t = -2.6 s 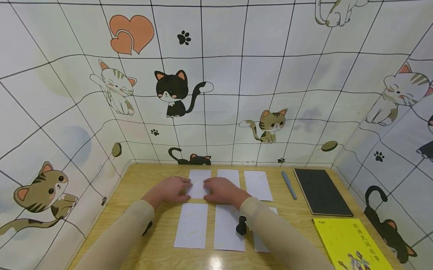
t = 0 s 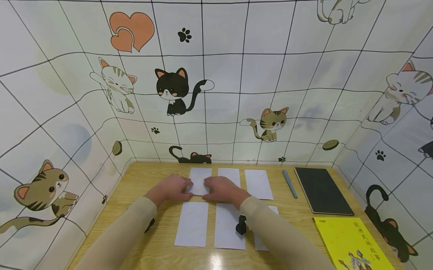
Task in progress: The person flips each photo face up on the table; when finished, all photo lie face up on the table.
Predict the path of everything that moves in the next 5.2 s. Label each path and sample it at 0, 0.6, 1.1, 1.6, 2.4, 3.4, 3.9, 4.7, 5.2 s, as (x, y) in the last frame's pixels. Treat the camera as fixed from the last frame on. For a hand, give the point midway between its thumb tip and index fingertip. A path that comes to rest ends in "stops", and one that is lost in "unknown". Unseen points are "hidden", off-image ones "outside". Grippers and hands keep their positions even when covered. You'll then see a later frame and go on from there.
photo of a car on a mountain road: (200, 182) (199, 181) (198, 180) (199, 179) (197, 174) stops
left hand: (193, 193) (192, 191) (191, 187) (191, 186) (190, 178) (190, 172) (191, 171) (192, 167) (191, 167)
right hand: (206, 192) (206, 189) (206, 190) (209, 185) (209, 178) (209, 172) (210, 173) (211, 167) (212, 164)

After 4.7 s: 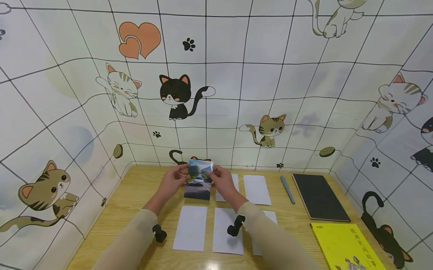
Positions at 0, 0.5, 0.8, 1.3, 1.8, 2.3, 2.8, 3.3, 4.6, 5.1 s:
photo of a car on a mountain road: (199, 180) (198, 179) (199, 178) (198, 180) (197, 182) (196, 185) (197, 187) stops
left hand: (191, 171) (191, 171) (190, 171) (190, 173) (189, 175) (190, 180) stops
right hand: (210, 171) (212, 168) (211, 170) (211, 171) (210, 175) (210, 179) (210, 181) stops

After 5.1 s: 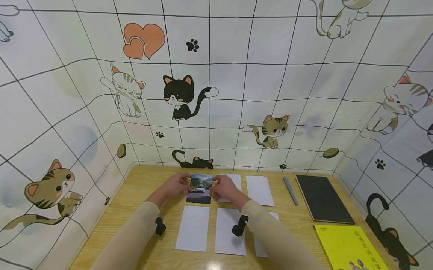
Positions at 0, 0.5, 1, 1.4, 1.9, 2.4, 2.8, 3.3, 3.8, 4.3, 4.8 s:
left hand: (193, 183) (204, 182) (218, 190) (226, 194) (229, 196) stops
right hand: (214, 184) (219, 185) (232, 189) (236, 194) (238, 196) stops

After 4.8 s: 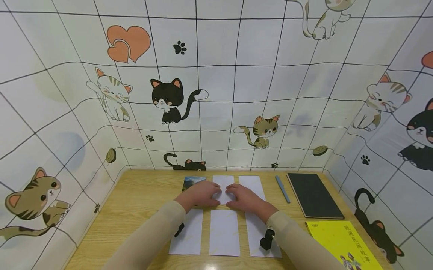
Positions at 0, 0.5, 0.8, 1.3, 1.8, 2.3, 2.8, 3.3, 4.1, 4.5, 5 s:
left hand: (222, 199) (223, 199) (223, 199) (223, 199) (223, 199) (223, 200) (222, 198) (222, 198) (222, 194) (222, 190) (223, 183)
right hand: (229, 199) (230, 198) (230, 198) (229, 200) (229, 199) (229, 198) (230, 199) (230, 196) (229, 194) (230, 190) (230, 182)

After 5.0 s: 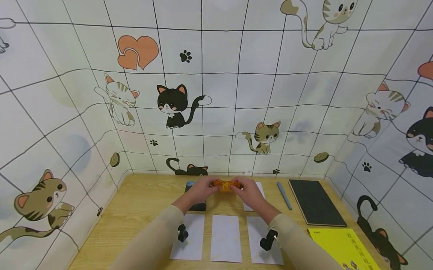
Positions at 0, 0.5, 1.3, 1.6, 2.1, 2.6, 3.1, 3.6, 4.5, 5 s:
left hand: (225, 187) (226, 182) (226, 181) (223, 179) (222, 178) (220, 177) (218, 177) (218, 178) (218, 188) (219, 189)
right hand: (232, 187) (231, 181) (234, 175) (235, 172) (237, 170) (241, 174) (238, 177) (237, 180) (237, 189) (237, 191)

